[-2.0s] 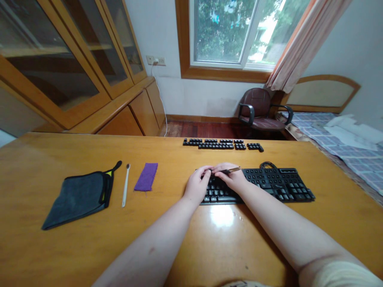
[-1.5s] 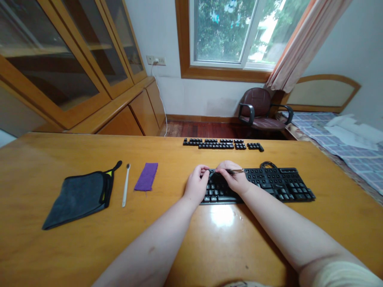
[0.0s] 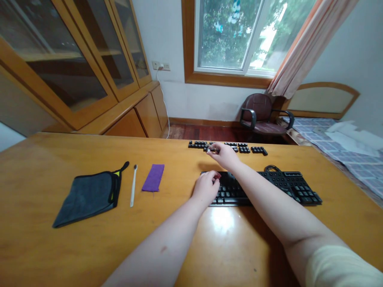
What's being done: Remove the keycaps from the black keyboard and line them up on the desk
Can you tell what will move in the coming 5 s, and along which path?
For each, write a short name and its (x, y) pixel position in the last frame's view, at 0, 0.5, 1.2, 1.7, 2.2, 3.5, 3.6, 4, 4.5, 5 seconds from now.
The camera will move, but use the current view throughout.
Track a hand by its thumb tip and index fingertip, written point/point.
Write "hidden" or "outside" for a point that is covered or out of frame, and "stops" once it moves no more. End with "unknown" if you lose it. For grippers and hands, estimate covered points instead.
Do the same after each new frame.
wire keycap puller: (212, 151) (202, 151) (200, 147) (203, 146) (204, 145) (210, 141) (212, 141) (231, 134) (226, 168) (224, 169)
right hand: (207, 153)/(209, 150) (201, 153)/(203, 150) (202, 150)/(202, 149) (204, 150)/(205, 148) (204, 151)/(205, 148) (209, 144)/(209, 143) (210, 144)/(210, 144) (230, 131)/(218, 138) (223, 168)/(225, 175) (218, 171)/(222, 179)

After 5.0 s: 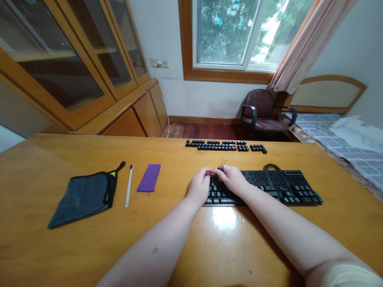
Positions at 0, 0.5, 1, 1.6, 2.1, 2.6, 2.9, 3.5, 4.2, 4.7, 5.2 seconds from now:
wire keycap puller: (221, 168) (217, 172) (216, 174) (217, 175) (215, 177) (226, 167) (227, 165) (227, 166) (228, 169) (229, 176) (228, 175)
left hand: (208, 176)/(214, 174) (207, 179)/(214, 173) (206, 182)/(215, 174) (207, 182)/(216, 174) (209, 181)/(217, 175) (208, 181)/(217, 174) (216, 179)/(216, 170) (217, 177)/(217, 175) (209, 171)/(216, 171) stops
right hand: (215, 170)/(219, 179) (211, 177)/(212, 179) (211, 178)/(212, 178) (212, 179)/(215, 181) (210, 181)/(212, 180) (218, 169)/(217, 176) (219, 166)/(216, 172) (218, 169)/(215, 173) (219, 172)/(214, 173) (217, 179)/(212, 177) (220, 176)/(215, 179)

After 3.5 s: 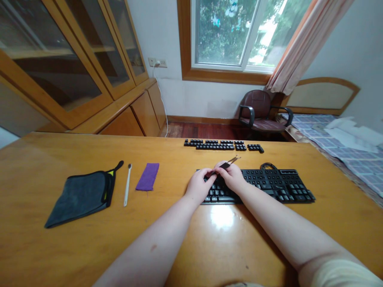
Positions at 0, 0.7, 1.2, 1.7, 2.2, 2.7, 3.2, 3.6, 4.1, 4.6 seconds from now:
wire keycap puller: (225, 165) (226, 168) (226, 174) (226, 174) (217, 175) (211, 150) (192, 151) (196, 148) stops
black keycap: (207, 177) (210, 173) (210, 173) (209, 172) (210, 172) (206, 151) (191, 152) (193, 150) stops
left hand: (215, 176)/(215, 174) (208, 170)/(214, 170) (206, 171)/(211, 173) (205, 170)/(209, 171) (207, 170)/(211, 172) (211, 175)/(215, 175) (212, 178)/(218, 178) stops
right hand: (216, 168)/(213, 172) (216, 170)/(212, 171) (214, 178)/(210, 176) (218, 175)/(213, 178) (212, 177)/(207, 170) (206, 152)/(205, 149) (192, 152)/(194, 151) (195, 151)/(195, 149) stops

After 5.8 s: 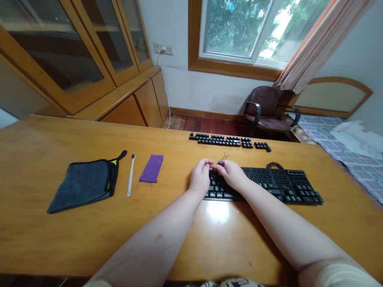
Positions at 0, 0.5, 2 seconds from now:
wire keycap puller: (221, 163) (216, 171) (232, 161)
left hand: (207, 165)/(213, 165) (207, 165)/(212, 164) (217, 169)/(218, 163)
right hand: (214, 166)/(216, 172) (210, 175)/(209, 173) (223, 161)/(220, 165)

